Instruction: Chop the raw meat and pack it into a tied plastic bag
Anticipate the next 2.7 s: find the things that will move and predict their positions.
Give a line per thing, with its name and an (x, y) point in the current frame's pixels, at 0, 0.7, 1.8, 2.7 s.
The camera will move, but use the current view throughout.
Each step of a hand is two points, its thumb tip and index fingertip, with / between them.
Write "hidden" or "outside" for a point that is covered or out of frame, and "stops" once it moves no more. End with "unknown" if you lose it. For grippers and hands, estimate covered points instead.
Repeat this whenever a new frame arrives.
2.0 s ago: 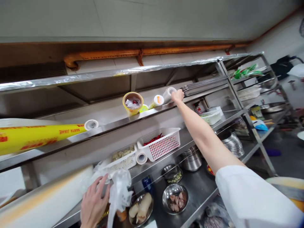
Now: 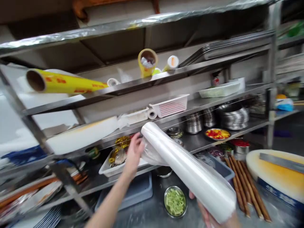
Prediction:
roll of clear plastic bags: (188, 170) outside outside outside
left hand: (143, 138)/(141, 131) outside unknown
right hand: (203, 192)/(188, 179) outside outside outside

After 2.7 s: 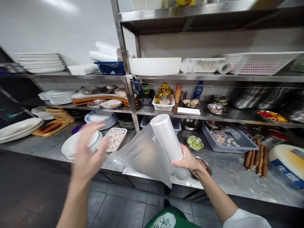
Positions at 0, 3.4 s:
clear plastic bag: (143, 155) (63, 182)
left hand: (113, 135)/(108, 126) (41, 183)/(51, 186)
right hand: (172, 164)/(168, 144) (62, 183)/(51, 164)

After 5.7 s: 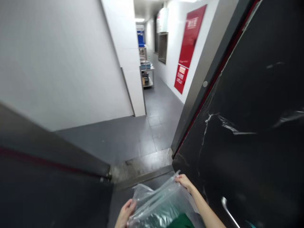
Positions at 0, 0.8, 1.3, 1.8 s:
clear plastic bag: (159, 204) (184, 106) (189, 85) (216, 78)
right hand: (172, 182)/(178, 185) (169, 110)/(170, 110) (190, 83)/(189, 87) (227, 77)/(226, 79)

